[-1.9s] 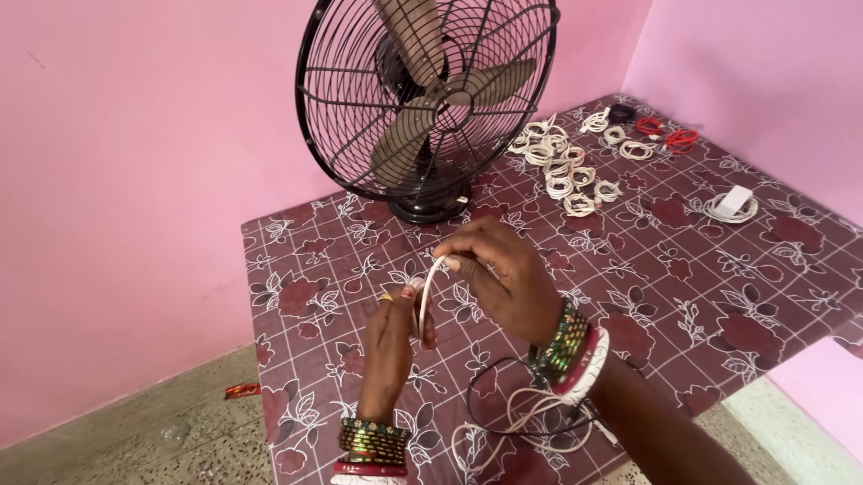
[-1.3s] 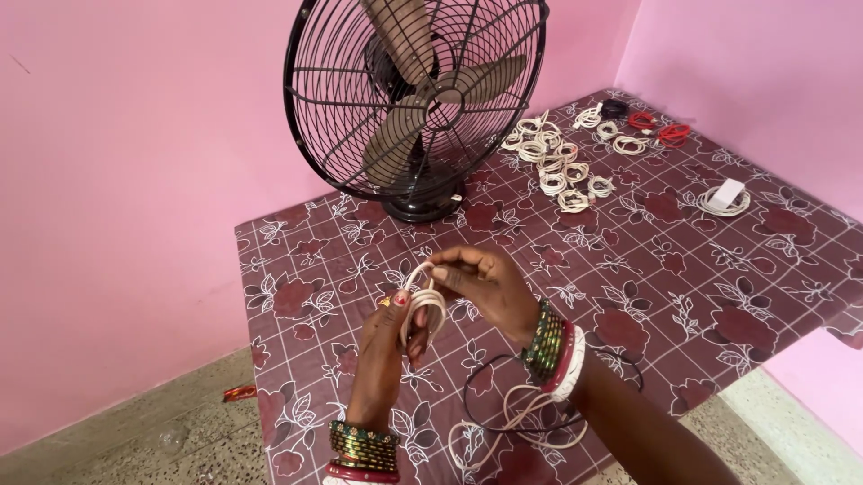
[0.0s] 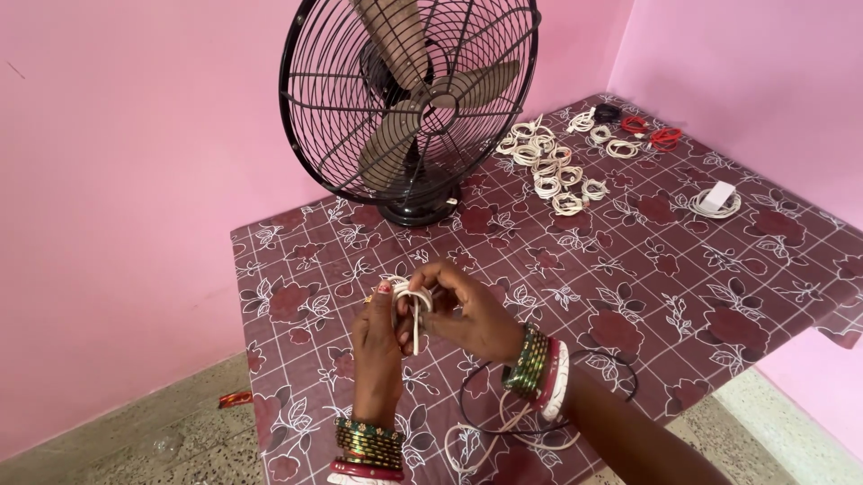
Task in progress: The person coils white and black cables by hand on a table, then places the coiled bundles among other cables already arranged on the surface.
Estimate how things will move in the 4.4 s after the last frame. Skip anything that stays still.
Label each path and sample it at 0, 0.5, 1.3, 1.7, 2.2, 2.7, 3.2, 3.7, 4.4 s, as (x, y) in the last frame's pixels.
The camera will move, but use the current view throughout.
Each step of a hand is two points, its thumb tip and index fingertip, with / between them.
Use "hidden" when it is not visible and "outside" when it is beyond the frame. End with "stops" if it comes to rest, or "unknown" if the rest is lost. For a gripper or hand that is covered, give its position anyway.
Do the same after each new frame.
coiled white cable: (411, 309) (397, 304) (431, 310) (415, 309) (412, 308) (411, 311) (416, 315) (409, 308) (429, 310)
left hand: (379, 287)/(406, 315) (368, 287)/(393, 316) (449, 305)/(445, 317) (415, 298)/(425, 310) (392, 295)/(405, 308) (391, 295)/(411, 305) (397, 294)/(411, 308) (387, 288)/(406, 300) (401, 291)/(418, 295)
right hand: (418, 321)/(412, 289) (413, 318)/(408, 304) (468, 245)/(460, 239) (437, 274)/(431, 246) (437, 278)/(429, 264) (423, 291)/(412, 265) (432, 290)/(419, 279) (412, 316)/(409, 297) (447, 269)/(436, 264)

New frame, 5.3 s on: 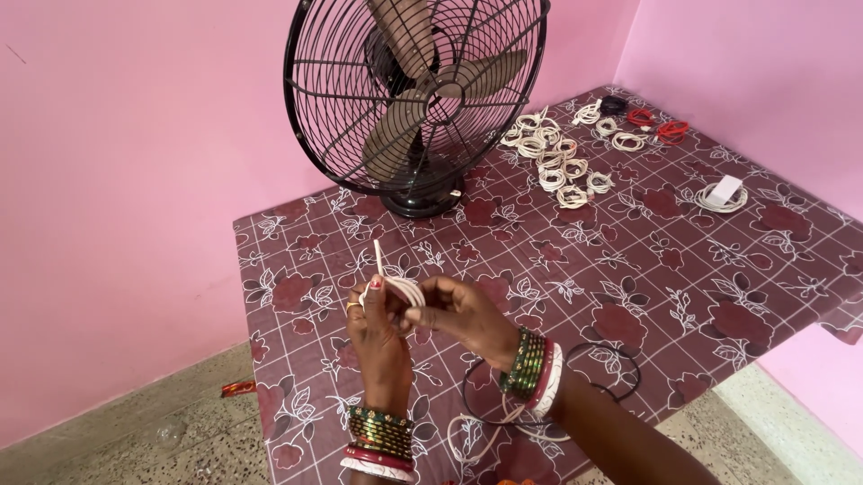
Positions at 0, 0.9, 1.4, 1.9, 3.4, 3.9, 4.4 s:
coiled white cable: (396, 298) (387, 295) (409, 283) (410, 280) (342, 309) (365, 310) (373, 312)
left hand: (374, 283)/(387, 291) (356, 295)/(379, 290) (370, 297)/(402, 288) (378, 283)/(385, 275) (309, 301)/(340, 307) (331, 303)/(355, 302) (356, 300)/(342, 273)
right hand: (416, 315)/(408, 299) (408, 324)/(397, 316) (437, 284)/(418, 287) (429, 272)/(411, 267) (350, 303)/(340, 290) (349, 304)/(327, 284) (370, 311)/(350, 284)

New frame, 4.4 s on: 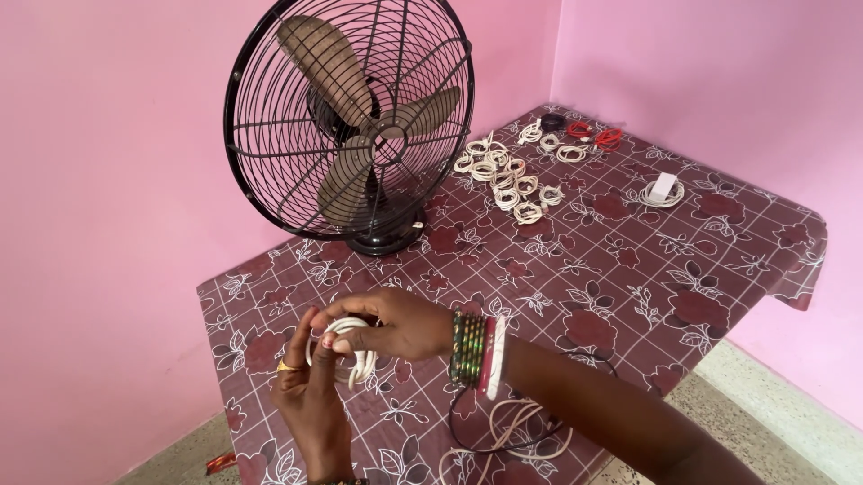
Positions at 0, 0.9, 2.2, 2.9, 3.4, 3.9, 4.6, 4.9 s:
coiled white cable: (344, 349) (374, 394) (384, 319) (363, 339) (365, 340) (367, 335) (363, 328) (352, 321)
left hand: (326, 339)/(309, 316) (376, 358)/(316, 295) (371, 323)/(377, 311) (346, 331)/(359, 331) (348, 329)/(364, 327) (356, 324)/(367, 317) (352, 329)/(367, 314) (336, 322)/(359, 309)
right hand: (339, 349)/(316, 326) (372, 391)/(314, 385) (395, 305)/(387, 290) (389, 314)/(388, 305) (384, 327)/(376, 308) (390, 321)/(381, 305) (389, 318)/(383, 305) (378, 313)/(374, 295)

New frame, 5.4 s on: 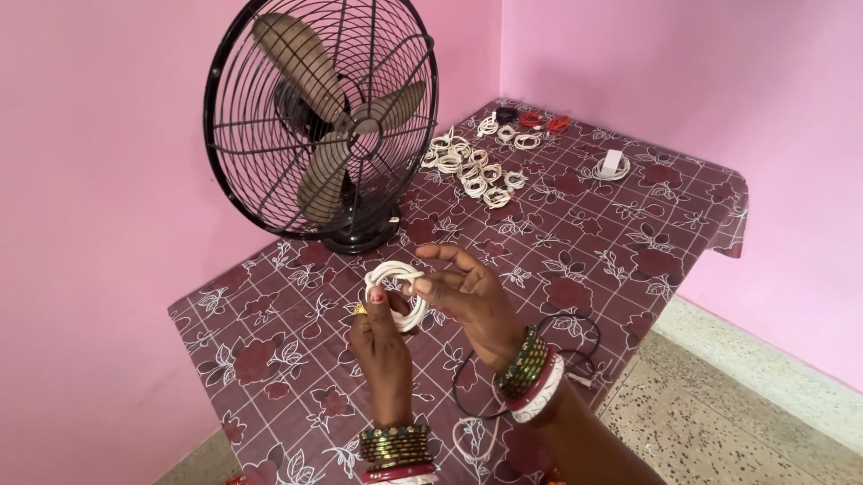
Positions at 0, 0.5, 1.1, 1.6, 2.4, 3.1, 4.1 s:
coiled white cable: (396, 296) (380, 322) (364, 338) (388, 322) (392, 326) (399, 325) (418, 325)
left hand: (370, 292)/(408, 310) (362, 318)/(373, 306) (337, 335)/(361, 319) (368, 313)/(385, 302) (376, 315)/(384, 304) (384, 311)/(400, 309) (404, 318)/(415, 305)
right hand: (423, 283)/(420, 253) (408, 312)/(401, 289) (385, 314)/(373, 316) (402, 301)/(393, 294) (407, 315)/(408, 311) (417, 308)/(425, 298) (436, 314)/(437, 307)

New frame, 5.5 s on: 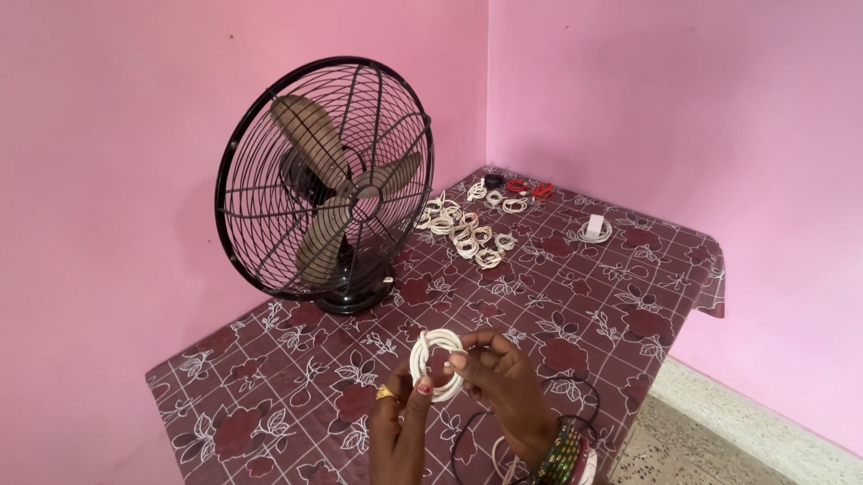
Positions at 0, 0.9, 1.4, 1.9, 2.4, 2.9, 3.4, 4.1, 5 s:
coiled white cable: (438, 365) (428, 397) (438, 395) (459, 375) (450, 378) (439, 385) (430, 395) (404, 356) (350, 364)
left hand: (422, 377)/(428, 361) (412, 381)/(422, 369) (430, 380)/(436, 368) (448, 384)/(447, 356) (431, 385)/(436, 359) (422, 384)/(439, 372) (425, 379)/(435, 371) (392, 376)/(394, 357) (335, 354)/(341, 343)
right hand: (457, 357)/(459, 344) (453, 387)/(452, 371) (460, 387)/(456, 381) (484, 361)/(476, 360) (477, 364)/(460, 358) (462, 382)/(455, 379) (449, 404)/(437, 394) (431, 354)/(419, 334) (385, 347)/(370, 328)

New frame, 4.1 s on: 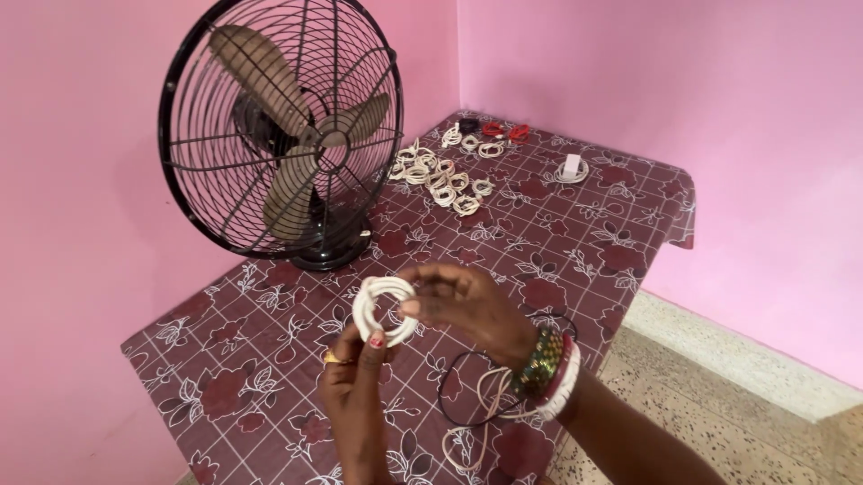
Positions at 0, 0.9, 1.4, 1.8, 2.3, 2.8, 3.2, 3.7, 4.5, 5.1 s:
coiled white cable: (386, 311) (339, 317) (369, 272) (409, 217) (447, 190) (463, 215) (485, 219) (485, 207) stops
left hand: (375, 332)/(376, 314) (313, 313)/(318, 302) (335, 280)/(343, 274) (382, 232)/(394, 237) (438, 209)/(425, 205) (455, 238)/(443, 230) (486, 267)/(474, 244) (495, 259)/(472, 234) (492, 263)/(478, 242) (476, 263)/(470, 260)
right hand: (413, 307)/(400, 288) (363, 302)/(347, 285) (383, 262)/(359, 259) (416, 214)/(401, 218) (446, 205)/(440, 196) (464, 235)/(462, 223) (486, 242)/(483, 230) (481, 236)/(475, 220) (484, 236)/(474, 221) (479, 231)/(473, 219)

